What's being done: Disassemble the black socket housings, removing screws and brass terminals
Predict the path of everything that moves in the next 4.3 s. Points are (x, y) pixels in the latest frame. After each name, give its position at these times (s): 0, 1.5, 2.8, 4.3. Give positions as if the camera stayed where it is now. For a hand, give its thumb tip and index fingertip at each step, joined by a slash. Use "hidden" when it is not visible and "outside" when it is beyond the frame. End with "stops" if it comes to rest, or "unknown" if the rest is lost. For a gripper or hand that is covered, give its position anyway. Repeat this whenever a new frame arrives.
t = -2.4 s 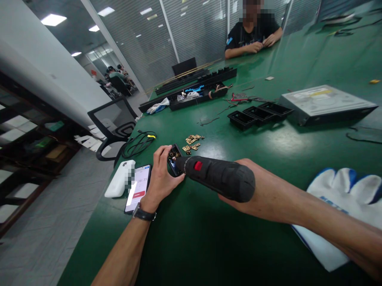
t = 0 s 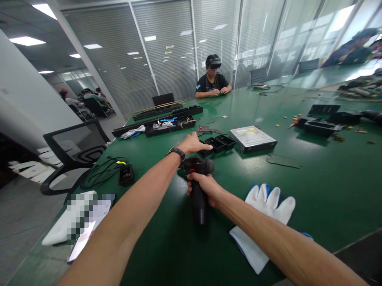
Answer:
black and red cordless drill: (199, 181) (187, 182) (176, 183) (176, 183)
black socket housing: hidden (142, 190) (148, 194) (147, 196)
right hand: (186, 178)/(190, 176) (199, 173)/(208, 175) (136, 177)/(146, 174) (144, 181)/(147, 181)

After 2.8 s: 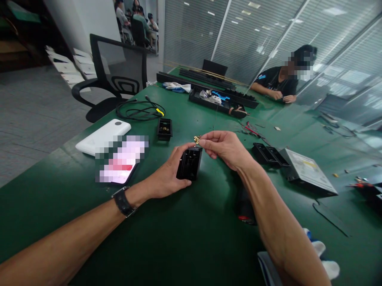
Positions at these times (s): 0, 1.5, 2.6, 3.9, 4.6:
black socket housing: (190, 164) (191, 166) (181, 162) (190, 167) (186, 166)
left hand: (193, 183)/(196, 146) (189, 170)/(198, 146) (179, 166)/(184, 147) (186, 170)/(192, 152) (183, 167)/(190, 151)
right hand: (197, 142)/(200, 144) (198, 150)/(197, 151) (199, 152)/(198, 152) (193, 150)/(192, 151) (194, 146)/(197, 157)

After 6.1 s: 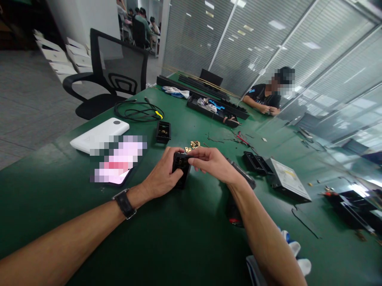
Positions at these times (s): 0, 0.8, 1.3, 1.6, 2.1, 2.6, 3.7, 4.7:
left hand: (180, 168)/(184, 153) (179, 169)/(184, 155) (183, 170)/(186, 147) (186, 171)/(193, 154) (185, 170)/(192, 154) (183, 171)/(181, 158) (186, 178)/(186, 159) (187, 177)/(185, 157)
right hand: (190, 161)/(185, 156) (189, 152)/(189, 151) (192, 146)/(192, 148) (189, 154)/(186, 156) (189, 153)/(187, 159) (197, 167)/(191, 157) (194, 167)/(189, 167) (195, 167)/(188, 160)

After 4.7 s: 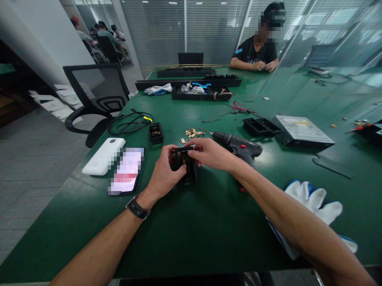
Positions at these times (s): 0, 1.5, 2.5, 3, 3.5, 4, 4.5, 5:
black and red cordless drill: (241, 150) (241, 150) (236, 151) (238, 148) (243, 137) (247, 159) stops
black socket housing: (183, 163) (187, 172) stops
left hand: (186, 165)/(179, 149) (187, 146)/(189, 144) (181, 140)/(181, 139) (181, 141)/(175, 140) (163, 131)/(163, 132) (149, 122)/(156, 126) (156, 125)/(161, 126) (155, 123)/(161, 126)
right hand: (190, 154)/(183, 150) (216, 149)/(215, 151) (234, 159)/(237, 161) (232, 150)/(235, 150) (241, 149)/(238, 151) (235, 175)/(237, 184) (232, 175)/(234, 187) (233, 177)/(234, 186)

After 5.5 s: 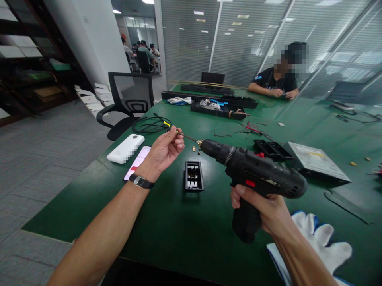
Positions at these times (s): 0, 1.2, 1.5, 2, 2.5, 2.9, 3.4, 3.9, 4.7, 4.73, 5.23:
black and red cordless drill: (253, 175) (248, 177) (254, 175) (263, 172) (250, 181) (246, 185) (244, 187) (244, 191) (249, 190) (249, 190) (252, 190)
black socket housing: (193, 176) (193, 176) (193, 176) (193, 170) (176, 141) (178, 143) (179, 145) (179, 149) (186, 157) (186, 157) (189, 158)
small brass screw terminal: (178, 133) (182, 129) (186, 123) (194, 119) (181, 137) (180, 142) (180, 144) (180, 146) hidden hidden hidden
left hand: (176, 127)/(180, 132) (181, 124)/(185, 125) (185, 141)/(186, 134) (197, 186)/(195, 148) (180, 155)/(175, 125) (184, 157)/(179, 128) (183, 160)/(183, 129) (181, 165)/(187, 132) (187, 172)/(194, 142) (188, 173)/(195, 143) (192, 174)/(197, 146)
right hand: (236, 187)/(237, 199) (237, 188)/(222, 176) (242, 187)/(226, 170) (247, 184)/(231, 165) (232, 192)/(223, 178) (227, 197)/(233, 213) (227, 198)/(230, 208) (227, 202)/(225, 201) (233, 200)/(221, 180) (233, 200)/(221, 180) (239, 198)/(225, 183)

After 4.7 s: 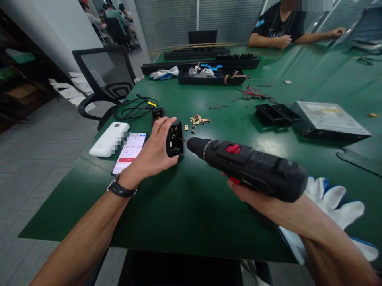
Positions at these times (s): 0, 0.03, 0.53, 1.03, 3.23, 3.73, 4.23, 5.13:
black and red cordless drill: (248, 168) (249, 168) (253, 168) (251, 170) (217, 184) (239, 167) (268, 145) (262, 142)
black socket housing: (175, 138) (176, 139) (181, 140) (181, 140) (189, 137) (178, 146) (180, 141) (178, 146)
left hand: (178, 155)/(179, 119) (179, 156)/(180, 120) (184, 156)/(184, 123) (184, 156)/(184, 123) (174, 152)/(186, 126) (174, 154)/(185, 132) (187, 149)/(178, 125) (189, 153)/(189, 143)
right hand: (229, 180)/(213, 160) (230, 181)/(214, 160) (237, 178)/(218, 163) (237, 182)/(220, 164) (237, 191)/(229, 184) unknown

